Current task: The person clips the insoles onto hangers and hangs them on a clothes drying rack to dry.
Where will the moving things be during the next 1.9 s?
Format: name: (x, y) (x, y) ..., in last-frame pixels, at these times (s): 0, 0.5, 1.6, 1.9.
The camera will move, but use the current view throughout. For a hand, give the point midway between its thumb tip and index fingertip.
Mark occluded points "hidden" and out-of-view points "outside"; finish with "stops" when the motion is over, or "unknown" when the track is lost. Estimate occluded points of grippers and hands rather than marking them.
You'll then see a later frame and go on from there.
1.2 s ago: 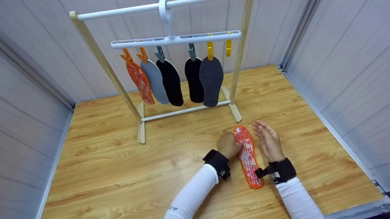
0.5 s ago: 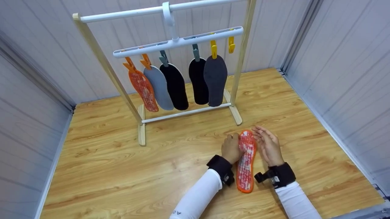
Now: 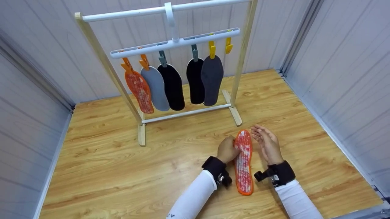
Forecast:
orange patterned insole: (244, 162) (226, 159) (205, 148) (202, 150)
left hand: (236, 145) (220, 141) (200, 134) (198, 135)
right hand: (254, 126) (239, 113) (231, 50) (232, 44)

